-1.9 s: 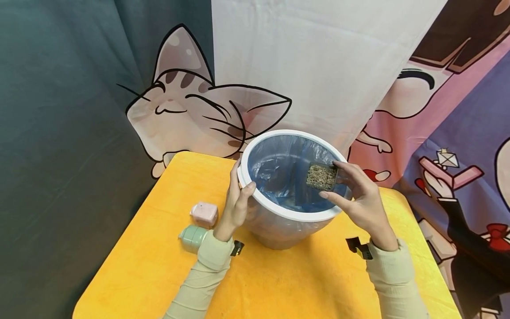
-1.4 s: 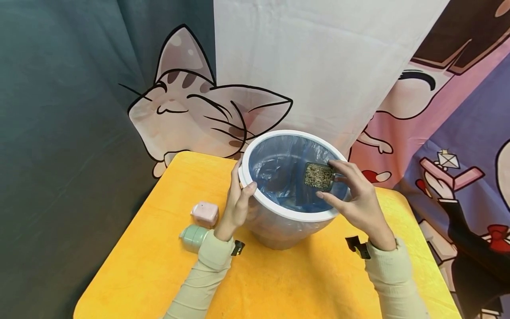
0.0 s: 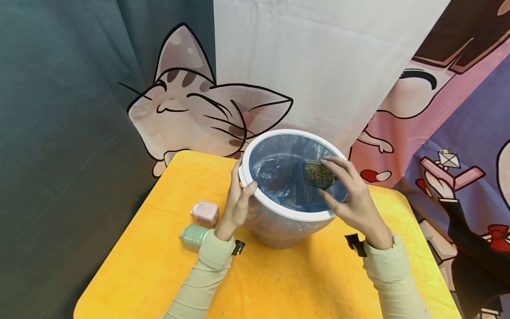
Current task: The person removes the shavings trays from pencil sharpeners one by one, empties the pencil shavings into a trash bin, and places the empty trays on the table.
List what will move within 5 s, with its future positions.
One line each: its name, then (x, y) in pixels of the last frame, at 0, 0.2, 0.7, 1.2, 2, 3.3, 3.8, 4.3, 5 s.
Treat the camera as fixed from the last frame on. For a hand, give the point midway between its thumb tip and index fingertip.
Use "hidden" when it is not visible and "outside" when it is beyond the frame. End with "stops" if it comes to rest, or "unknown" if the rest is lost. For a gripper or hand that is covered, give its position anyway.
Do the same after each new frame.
dark smoky transparent shavings tray: (318, 175) (318, 174) (320, 174) (319, 174) (316, 175) (312, 166) (313, 166) (319, 174) (320, 177)

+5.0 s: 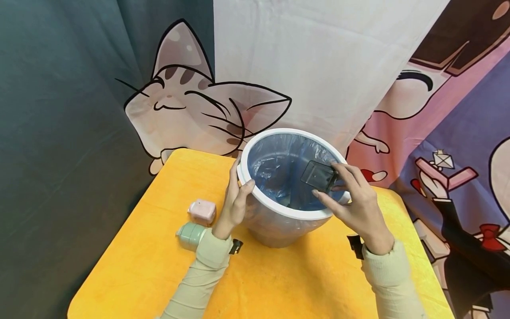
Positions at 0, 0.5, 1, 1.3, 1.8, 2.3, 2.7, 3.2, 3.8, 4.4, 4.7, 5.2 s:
dark smoky transparent shavings tray: (319, 176) (320, 178) (324, 180) (327, 181) (336, 182) (347, 189) (351, 192) (357, 194) (363, 199) (365, 201) (367, 206) (368, 213)
right hand: (324, 183) (326, 184) (331, 186) (334, 187) (344, 187) (356, 192) (362, 195) (368, 199) (375, 205) (378, 209) (380, 213) (381, 220)

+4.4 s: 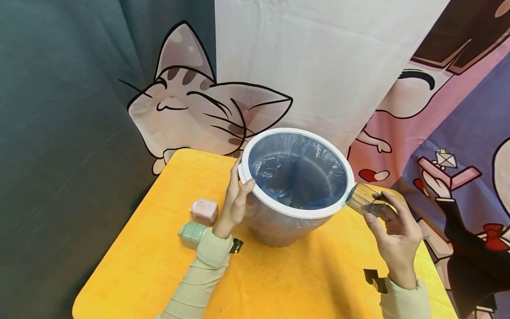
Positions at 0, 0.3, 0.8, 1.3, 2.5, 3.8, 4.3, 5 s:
dark smoky transparent shavings tray: (366, 200) (367, 205) (368, 211) (362, 218) (345, 231) (322, 246) (312, 252) (299, 257)
right hand: (378, 208) (380, 212) (381, 219) (374, 225) (355, 236) (331, 250) (320, 255) (305, 259)

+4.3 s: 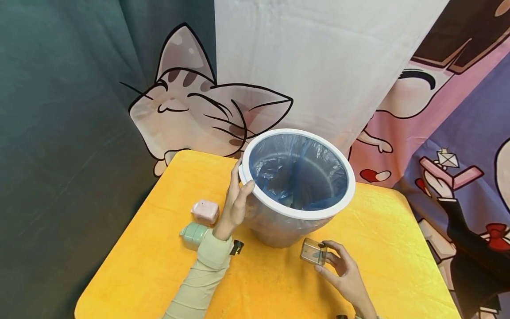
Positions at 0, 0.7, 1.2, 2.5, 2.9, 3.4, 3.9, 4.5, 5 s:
dark smoky transparent shavings tray: (313, 253) (300, 258) (284, 264) (257, 260) (254, 263) stops
left hand: (246, 170) (246, 170) (245, 169) (246, 170) (246, 170) (246, 171) (246, 172) (240, 182) (216, 194)
right hand: (321, 255) (306, 260) (289, 267) (260, 264) (257, 266) (257, 267) (256, 266) (253, 262) (251, 258)

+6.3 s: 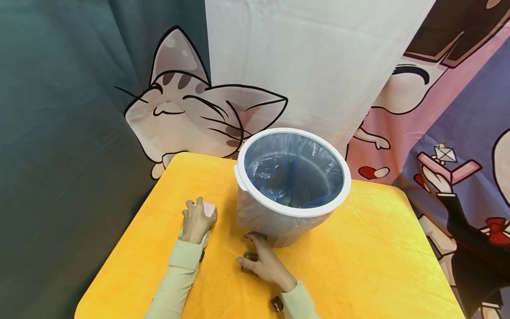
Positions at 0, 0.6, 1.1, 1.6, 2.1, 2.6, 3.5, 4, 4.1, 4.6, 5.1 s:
pink pencil sharpener: (206, 212) (212, 209) (225, 218) (232, 227) (233, 227) (231, 226) (232, 225) (231, 226) (228, 224) (224, 221) (214, 214)
left hand: (207, 208) (213, 204) (227, 215) (233, 224) (235, 225) (234, 224) (235, 224) (234, 224) (231, 222) (225, 219) (215, 211)
right hand: (240, 250) (238, 241) (236, 235) (232, 237) (234, 237) (233, 236) (235, 238) (236, 239) (237, 239) (238, 241) (239, 242)

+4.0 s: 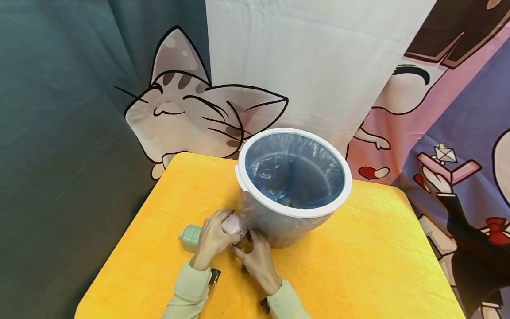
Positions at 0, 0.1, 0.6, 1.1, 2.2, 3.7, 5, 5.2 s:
pink pencil sharpener: (232, 226) (229, 224) (225, 222) (216, 215) (208, 215) (210, 217) (203, 225) (203, 225)
light transparent shavings tray: (241, 236) (240, 239) (238, 239) (238, 239) (252, 250) (270, 264) (280, 269) (280, 269)
left hand: (235, 224) (232, 222) (225, 219) (215, 211) (206, 210) (209, 211) (216, 191) (225, 186)
right hand: (237, 240) (237, 239) (238, 241) (240, 243) (255, 253) (275, 267) (283, 271) (284, 271)

